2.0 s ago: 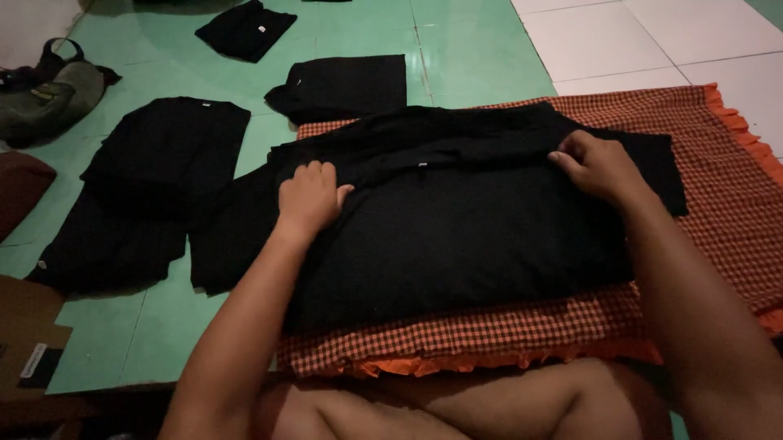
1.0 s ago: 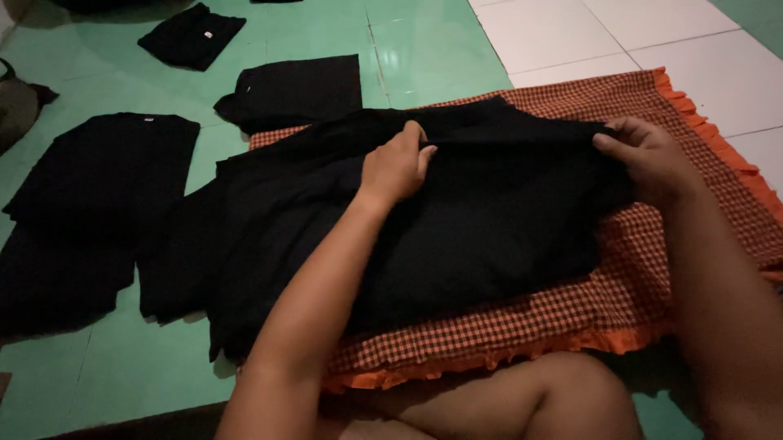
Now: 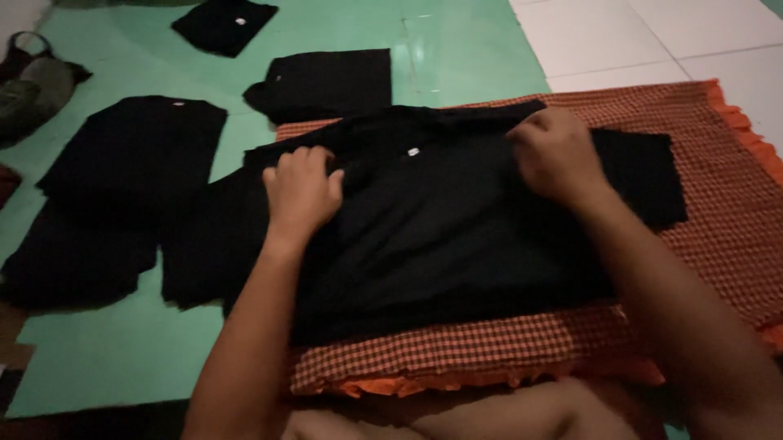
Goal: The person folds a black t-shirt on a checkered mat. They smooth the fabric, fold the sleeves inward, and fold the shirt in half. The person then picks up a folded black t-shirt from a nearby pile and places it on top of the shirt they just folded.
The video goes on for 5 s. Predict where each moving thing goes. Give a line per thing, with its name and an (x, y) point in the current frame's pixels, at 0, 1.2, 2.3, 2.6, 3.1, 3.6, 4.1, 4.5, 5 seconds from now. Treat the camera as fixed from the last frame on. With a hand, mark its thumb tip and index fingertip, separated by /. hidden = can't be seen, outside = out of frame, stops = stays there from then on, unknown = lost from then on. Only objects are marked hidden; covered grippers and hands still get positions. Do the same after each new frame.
black t-shirt: (434, 230) (414, 223) (410, 223) (402, 229) (402, 230) (412, 219) (408, 222) (409, 225) (424, 217)
left hand: (344, 176)/(327, 159) (227, 224)/(221, 230) (199, 214)/(165, 210) (221, 308)/(208, 274) (191, 297)/(192, 290) (222, 256)/(196, 270) (214, 282)/(180, 279) (203, 269)/(173, 269) (253, 240)/(240, 218)
right hand: (520, 147)/(515, 138) (340, 173)/(335, 158) (310, 183)/(300, 170) (246, 311)/(279, 282) (244, 330)/(255, 320) (219, 214)/(209, 196) (218, 218)/(218, 207) (207, 201)/(207, 192) (292, 181)/(286, 165)

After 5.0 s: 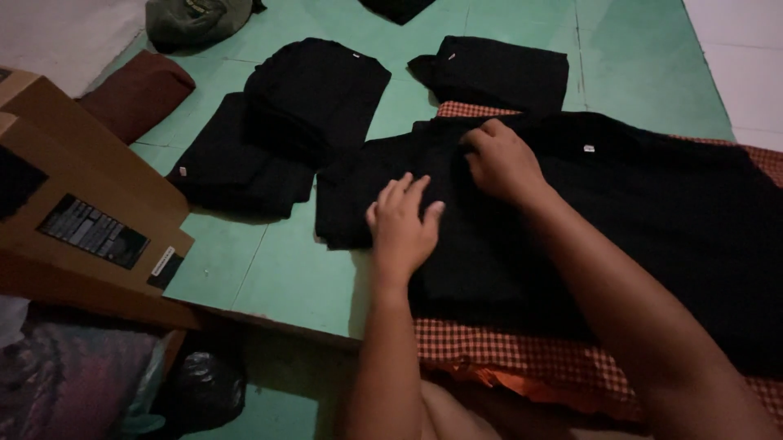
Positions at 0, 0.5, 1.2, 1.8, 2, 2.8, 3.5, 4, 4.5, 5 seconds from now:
left hand: (440, 206)/(426, 181) (459, 220)/(450, 184) (551, 316)/(543, 237) (510, 309)/(541, 273) (514, 303)/(536, 293) (628, 334)/(655, 302) (645, 346)/(650, 315) (569, 274)/(562, 222) (584, 278)/(570, 228) (556, 237)/(545, 193)
right hand: (470, 159)/(467, 142) (502, 201)/(495, 161) (750, 350)/(736, 303) outside outside (758, 346)/(738, 320) (753, 362)/(745, 328) (670, 222)/(664, 193) (652, 129)/(654, 121) (643, 173)/(656, 159)

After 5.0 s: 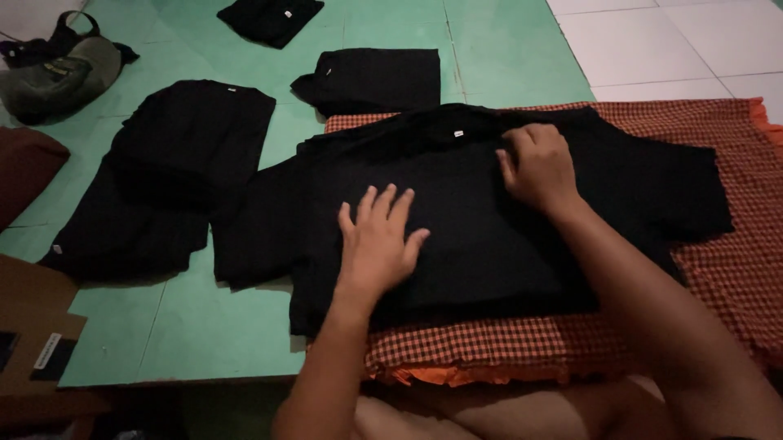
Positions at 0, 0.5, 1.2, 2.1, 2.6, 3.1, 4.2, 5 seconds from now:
left hand: (425, 232)/(409, 193) (432, 207)/(408, 144) (610, 230)/(603, 182) (636, 226)/(628, 182) (637, 222)/(608, 169) (607, 200)/(584, 168) (588, 169)/(589, 130) (585, 171)/(570, 131)
right hand: (501, 152)/(508, 137) (479, 165)/(495, 113) (666, 160)/(673, 150) (664, 196)/(679, 190) (623, 154)/(622, 123) (587, 165)/(592, 132) (595, 214)/(621, 160) (596, 188)/(633, 142)

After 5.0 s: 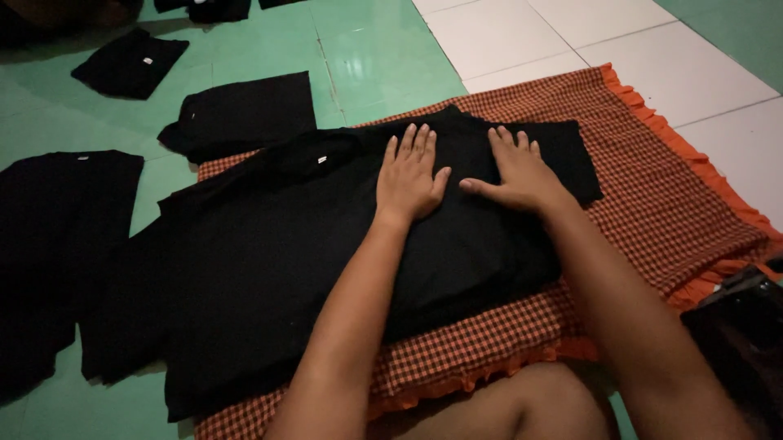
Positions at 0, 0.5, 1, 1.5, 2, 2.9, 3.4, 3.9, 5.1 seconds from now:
left hand: (452, 171)/(433, 134) (422, 153)/(432, 140) (308, 222)/(276, 181) (301, 224)/(257, 184) (194, 308)/(145, 295) (142, 322)/(96, 304) (141, 308)/(128, 285) (138, 301)/(129, 282) (168, 273)/(158, 247)
right hand: (460, 188)/(491, 133) (442, 231)/(465, 162) (396, 208)/(396, 162) (363, 206)/(351, 142) (241, 268)/(222, 224) (156, 330)/(153, 271) (161, 330)/(156, 272) (197, 268)/(180, 232) (189, 289)/(181, 232)

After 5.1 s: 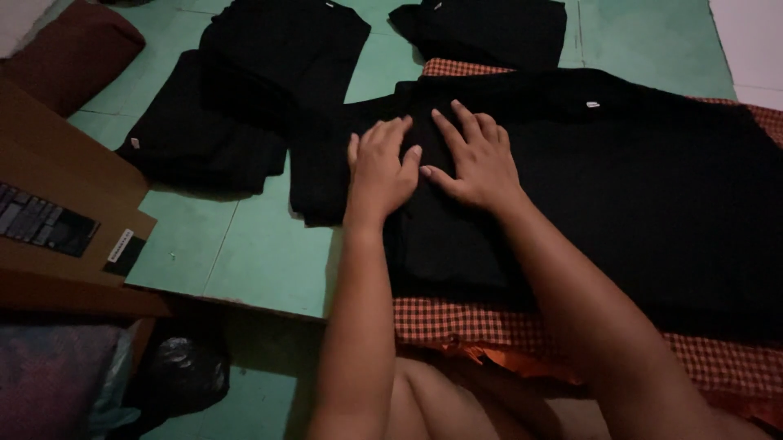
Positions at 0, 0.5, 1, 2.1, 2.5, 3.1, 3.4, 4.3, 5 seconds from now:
left hand: (418, 148)/(410, 119) (525, 211)/(499, 155) (560, 264)/(521, 171) (619, 291)/(621, 286) (651, 303)/(619, 286) (587, 246)/(568, 183) (572, 250)/(542, 186) (595, 171)/(572, 114) (578, 163)/(558, 100)
right hand: (423, 172)/(436, 115) (554, 217)/(569, 155) (679, 269)/(722, 201) (771, 316)/(761, 298) outside/(782, 292) (672, 276)/(692, 216) (641, 287)/(675, 207) (594, 189)/(635, 119) (649, 177)/(683, 111)

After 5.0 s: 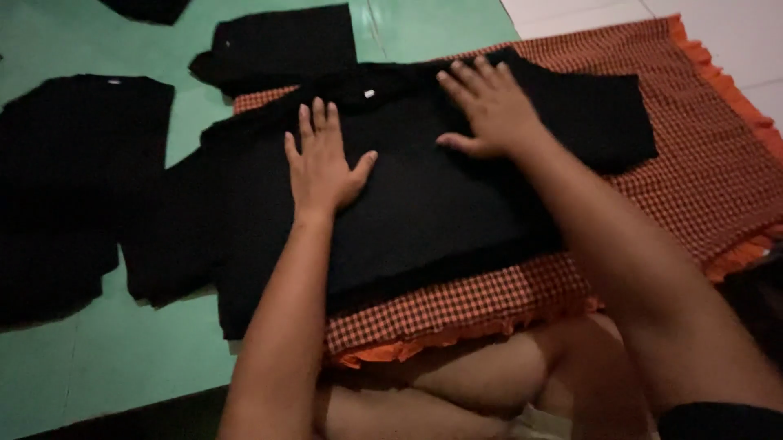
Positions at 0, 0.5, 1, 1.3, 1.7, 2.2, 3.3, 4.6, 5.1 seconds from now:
left hand: (372, 152)/(329, 104) (372, 151)/(330, 104) (370, 153)/(330, 106) (374, 154)/(333, 106) (537, 127)/(518, 71) (539, 139)/(507, 77) (478, 115)/(476, 101) (236, 227)/(200, 208) (152, 227)/(140, 213)
right hand: (439, 141)/(439, 74) (455, 158)/(455, 97) (465, 177)/(465, 118) (505, 165)/(503, 110) (536, 114)/(535, 77) (584, 103)/(594, 74) (512, 130)/(524, 69) (303, 231)/(288, 179) (228, 240)/(215, 194)

